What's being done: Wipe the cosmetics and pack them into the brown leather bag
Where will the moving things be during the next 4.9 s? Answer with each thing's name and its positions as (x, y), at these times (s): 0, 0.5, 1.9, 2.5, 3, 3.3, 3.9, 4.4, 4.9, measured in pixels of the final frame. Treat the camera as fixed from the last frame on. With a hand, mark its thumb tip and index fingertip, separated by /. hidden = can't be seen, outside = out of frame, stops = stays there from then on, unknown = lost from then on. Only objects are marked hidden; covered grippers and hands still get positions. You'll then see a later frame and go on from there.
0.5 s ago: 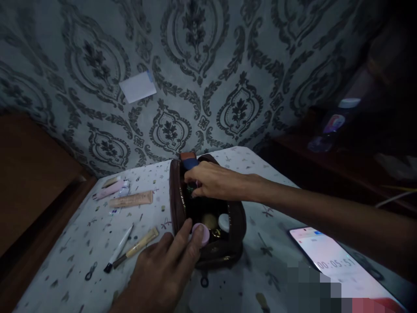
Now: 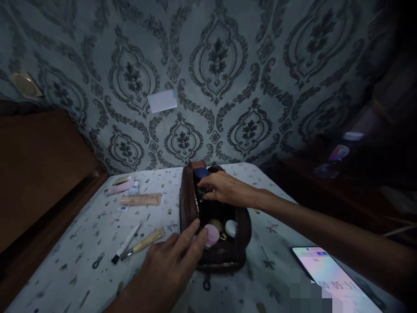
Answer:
pink cosmetic tube: (119, 188) (119, 188) (105, 200) (128, 308) (125, 310) (135, 307) (130, 312) (143, 299) (143, 311)
left hand: (186, 251)/(207, 231) (181, 253)/(194, 235) (104, 203)/(95, 210) (89, 302)/(103, 284) (165, 299)/(158, 290) (129, 312)/(119, 302) (108, 306)/(102, 307) (141, 306)/(132, 298) outside/(140, 304)
right hand: (205, 196)/(197, 188) (205, 196)/(200, 190) outside outside/(144, 312) outside outside outside outside/(147, 284) outside/(144, 294)

